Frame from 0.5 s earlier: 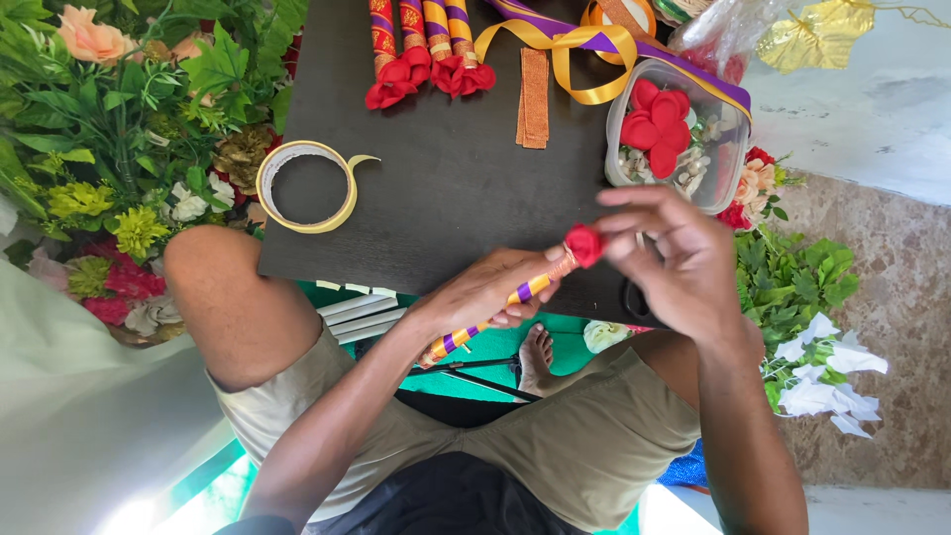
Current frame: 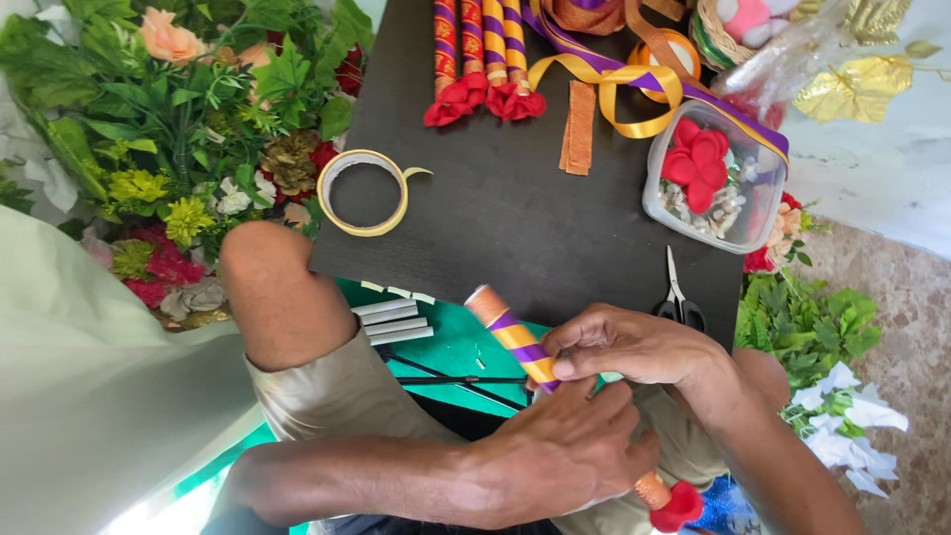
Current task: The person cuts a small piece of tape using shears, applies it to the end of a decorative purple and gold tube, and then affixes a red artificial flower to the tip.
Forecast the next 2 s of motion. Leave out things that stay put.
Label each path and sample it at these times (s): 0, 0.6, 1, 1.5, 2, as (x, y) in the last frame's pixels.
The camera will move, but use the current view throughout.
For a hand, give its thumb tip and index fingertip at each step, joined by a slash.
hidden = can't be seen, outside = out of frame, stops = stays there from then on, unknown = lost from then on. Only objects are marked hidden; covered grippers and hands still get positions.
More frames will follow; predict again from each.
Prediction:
purple and gold striped tube with red flower tip: (572, 394) (551, 9) outside outside (531, 5)
left hand: (613, 431)/(619, 440) (295, 331)/(267, 314) (292, 316)/(257, 310) (296, 313)/(263, 307) (293, 316)/(265, 311)
right hand: (552, 372)/(538, 392) outside outside outside/(550, 7) unknown

